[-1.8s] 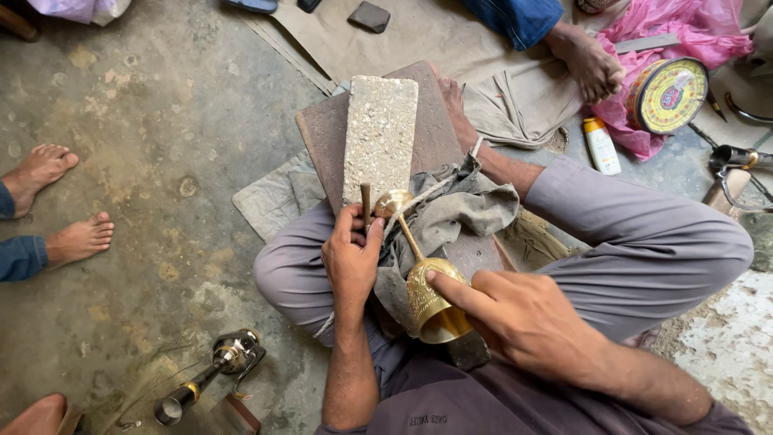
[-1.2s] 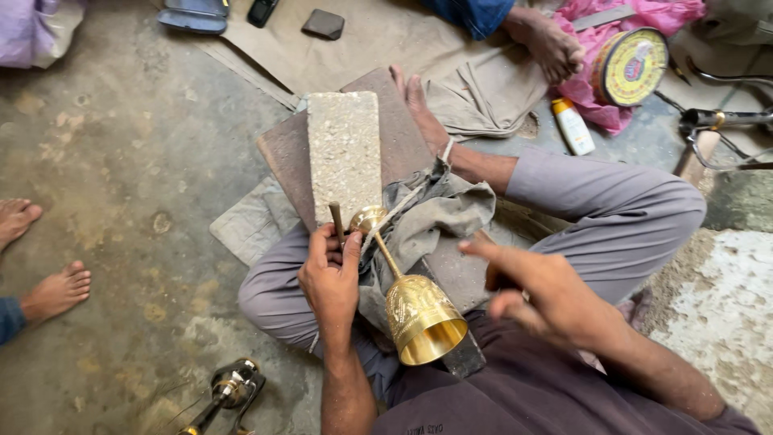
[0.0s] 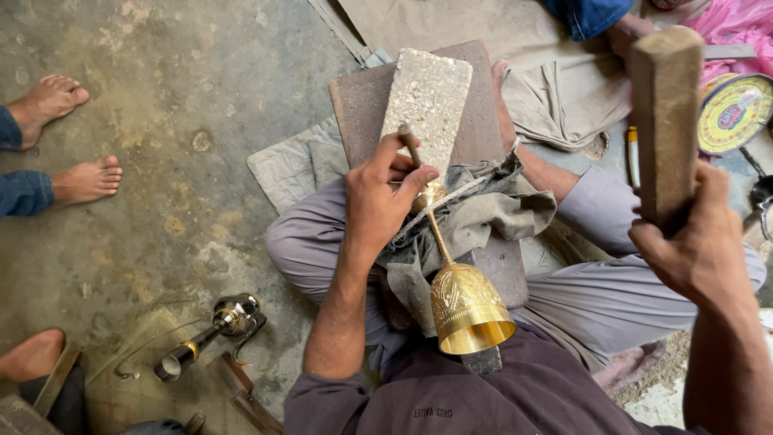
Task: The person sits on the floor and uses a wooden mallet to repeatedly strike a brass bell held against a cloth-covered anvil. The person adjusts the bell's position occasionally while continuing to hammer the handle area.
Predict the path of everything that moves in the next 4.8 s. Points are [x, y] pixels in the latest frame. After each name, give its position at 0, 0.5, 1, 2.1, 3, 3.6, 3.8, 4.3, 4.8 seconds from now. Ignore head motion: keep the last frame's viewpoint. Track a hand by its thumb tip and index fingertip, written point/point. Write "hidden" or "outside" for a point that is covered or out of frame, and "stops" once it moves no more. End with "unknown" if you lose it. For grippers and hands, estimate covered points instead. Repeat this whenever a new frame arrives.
wooden mallet stick: [665, 133] [604, 105] [584, 123] [637, 63] [614, 60] [536, 70] [500, 98] [500, 87] [560, 50]
metal chisel: [412, 149] [460, 148] [455, 147] [459, 148] [456, 150] [421, 167] [419, 168] [420, 168] [428, 166]
left hand: [435, 170]/[416, 145] [461, 174]/[457, 138] [460, 179]/[449, 143] [466, 178]/[454, 140] [469, 181]/[449, 151] [444, 180]/[422, 174] [443, 179]/[420, 176] [444, 182]/[423, 174] [448, 188]/[428, 169]
right hand: [639, 218]/[683, 164] [604, 176]/[627, 131] [620, 160]/[618, 123] [621, 136]/[657, 106] [632, 123]/[660, 100] [609, 90]/[605, 51] [571, 91]/[561, 60] [578, 96]/[573, 65] [605, 101]/[598, 43]

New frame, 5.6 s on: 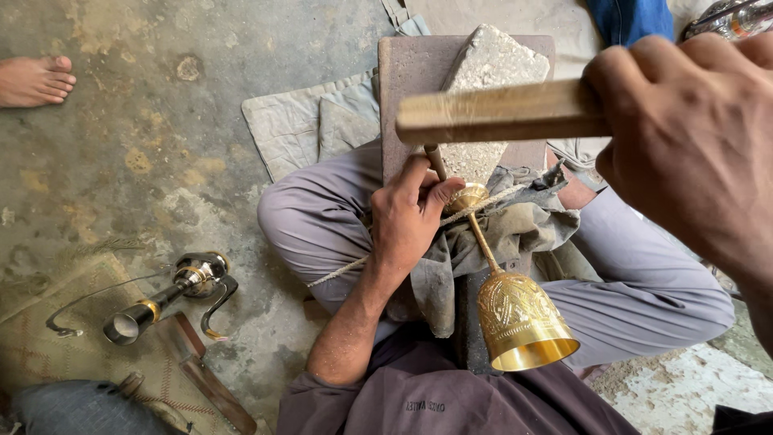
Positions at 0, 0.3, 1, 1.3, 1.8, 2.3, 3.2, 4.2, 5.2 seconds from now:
wooden mallet stick: [525, 112] [519, 121] [501, 127] [527, 145] [569, 274] [590, 280] [635, 295] [660, 150] [635, 167]
metal chisel: [436, 163] [435, 170] [429, 172] [421, 169] [414, 195] [416, 188] [508, 132] [531, 134] [530, 137]
left hand: [461, 180]/[436, 172] [459, 187]/[437, 180] [454, 185]/[436, 181] [443, 183]/[427, 175] [426, 207]/[417, 195] [430, 205]/[418, 188] [507, 162]/[512, 124] [503, 147]/[520, 134] [508, 151]/[519, 136]
right hand: [614, 116]/[619, 85] [609, 111]/[617, 90] [593, 124]/[606, 105] [640, 157]/[641, 136] [555, 303]/[580, 279] [525, 291]/[516, 257] [617, 300]/[642, 302] [614, 209]/[651, 170] [649, 203]/[665, 161]

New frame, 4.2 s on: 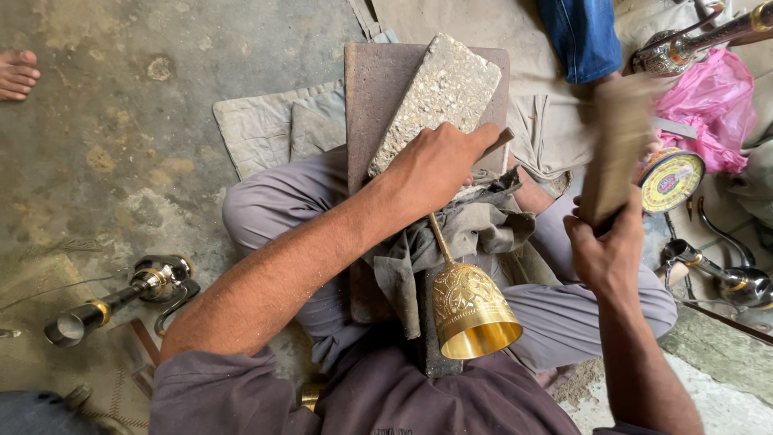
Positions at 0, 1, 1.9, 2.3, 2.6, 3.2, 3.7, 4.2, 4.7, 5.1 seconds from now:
wooden mallet stick: [614, 163] [592, 179] [642, 128] [614, 125] [596, 137] [592, 126] [569, 66] [553, 118] [608, 96] [594, 116]
metal chisel: [495, 144] [494, 147] [487, 146] [480, 143] [483, 146] [440, 148] [430, 147] [431, 151] [458, 142] [468, 148]
left hand: [470, 155]/[486, 144] [474, 159]/[484, 145] [475, 174]/[483, 142] [471, 175]/[476, 141] [475, 174]/[482, 140] [454, 174]/[437, 148] [446, 171]/[429, 148] [446, 169]/[429, 145] [466, 173]/[457, 137] [469, 176]/[468, 141]
right hand: [574, 219]/[606, 182] [605, 212]/[617, 172] [600, 200]/[635, 162] [592, 194]/[616, 161] [609, 187]/[641, 148] [647, 162]/[654, 128] [602, 121]/[597, 88] [612, 128]/[598, 100] [640, 138]/[652, 98] [622, 143]/[633, 104]

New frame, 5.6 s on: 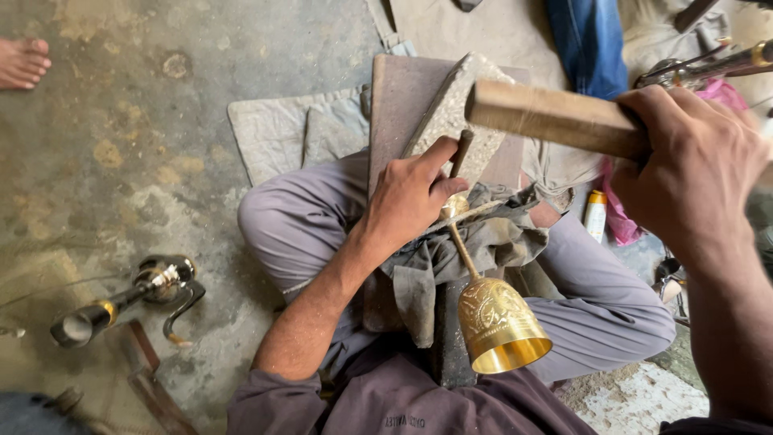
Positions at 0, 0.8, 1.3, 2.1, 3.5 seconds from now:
wooden mallet stick: [574, 123] [566, 124] [557, 121] [569, 128] [579, 187]
metal chisel: [460, 155] [450, 158] [447, 158] [442, 165] [381, 175]
left hand: [468, 184]/[453, 159] [463, 183]/[446, 156] [461, 187]/[444, 163] [459, 185]/[442, 172] [405, 185]/[394, 183]
right hand: [632, 142]/[629, 112] [622, 118]/[624, 111] [620, 127]/[609, 113] [630, 137]/[639, 111] [588, 219]/[607, 186]

